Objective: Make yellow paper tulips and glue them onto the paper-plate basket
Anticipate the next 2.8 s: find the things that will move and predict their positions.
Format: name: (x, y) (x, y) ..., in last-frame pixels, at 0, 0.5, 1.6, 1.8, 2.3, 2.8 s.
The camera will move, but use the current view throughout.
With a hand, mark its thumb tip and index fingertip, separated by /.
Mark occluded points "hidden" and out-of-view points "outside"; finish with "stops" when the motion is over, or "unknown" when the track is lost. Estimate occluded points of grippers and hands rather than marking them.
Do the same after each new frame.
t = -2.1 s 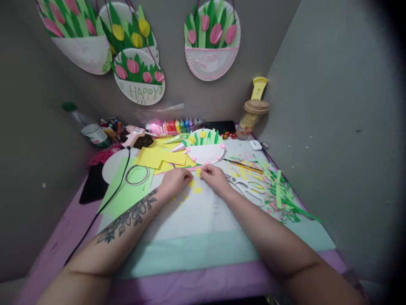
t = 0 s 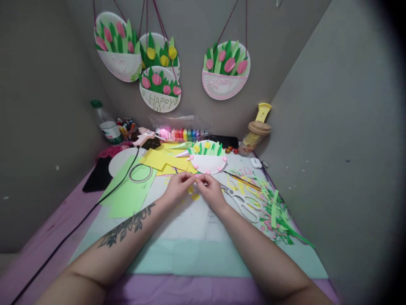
left hand: (195, 178)/(195, 180) (196, 179)/(195, 181) (194, 180)/(192, 184) (194, 179)/(192, 183) (194, 179)/(193, 182) (186, 171)/(184, 174)
right hand: (198, 181)/(198, 184) (196, 182)/(197, 184) (197, 182)/(198, 185) (197, 181)/(198, 184) (195, 180)/(195, 183) (243, 198)/(241, 201)

